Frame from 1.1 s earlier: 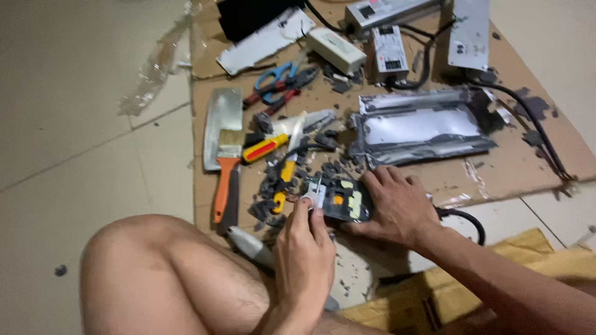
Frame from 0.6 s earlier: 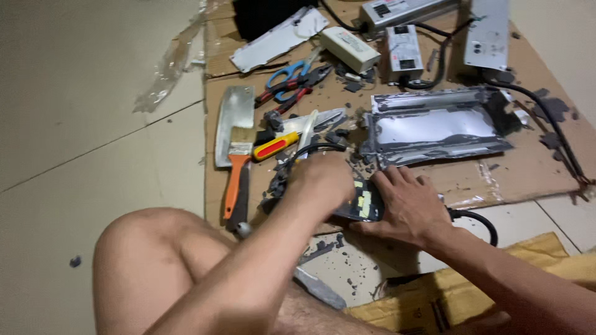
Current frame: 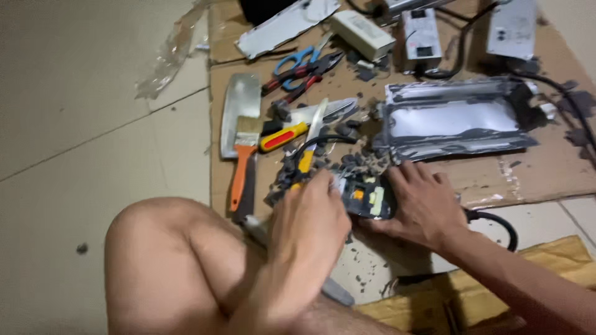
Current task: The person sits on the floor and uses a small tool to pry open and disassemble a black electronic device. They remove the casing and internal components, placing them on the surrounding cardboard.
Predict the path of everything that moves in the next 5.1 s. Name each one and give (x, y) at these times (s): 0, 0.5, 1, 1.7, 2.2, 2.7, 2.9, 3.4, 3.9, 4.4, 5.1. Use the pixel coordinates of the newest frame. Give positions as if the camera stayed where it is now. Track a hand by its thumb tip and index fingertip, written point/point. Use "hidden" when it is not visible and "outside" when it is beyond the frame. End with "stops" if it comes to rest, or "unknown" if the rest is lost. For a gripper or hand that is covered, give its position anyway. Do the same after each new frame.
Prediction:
black potted electronic device: (391, 200) (389, 198) (384, 203) (392, 208) (394, 210) (390, 211) (393, 216) (391, 208) stops
small screwdriver: hidden (326, 157) (310, 203) (321, 192) (319, 202) (317, 212) (316, 216) (298, 190) (299, 187) (300, 185) (307, 179)
left hand: (335, 192)/(335, 189) (332, 176)/(334, 173) (308, 227)/(312, 207) (318, 199)/(318, 196) (331, 238)/(331, 238) (316, 252)/(321, 258) (317, 229)/(315, 227) (287, 185)/(284, 196) (322, 176)/(313, 181) (303, 181)/(296, 185) (304, 174)/(306, 177)
right hand: (366, 228)/(393, 182) (355, 188)/(376, 176) (360, 231)/(375, 184) (362, 232)/(374, 190) (365, 233)/(375, 198) (358, 238)/(379, 200) (366, 235)/(375, 198) (359, 240)/(376, 199) (359, 236)/(374, 198) (368, 235)/(375, 202) (360, 237)/(374, 194)

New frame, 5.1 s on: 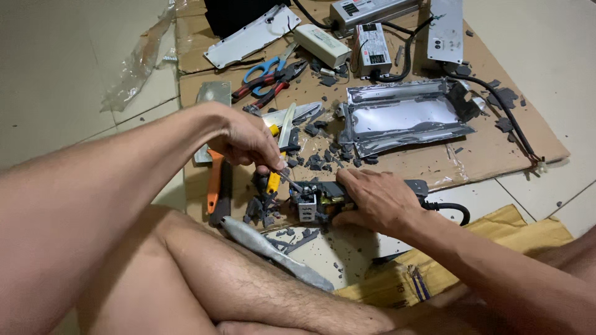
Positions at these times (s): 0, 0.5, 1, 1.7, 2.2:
small screwdriver: (281, 174) (289, 181) (287, 167) (285, 178) (293, 181)
left hand: (278, 168)/(281, 172) (292, 178)/(281, 178) (292, 153)/(278, 157) (276, 152)/(268, 152) (293, 153)/(284, 160)

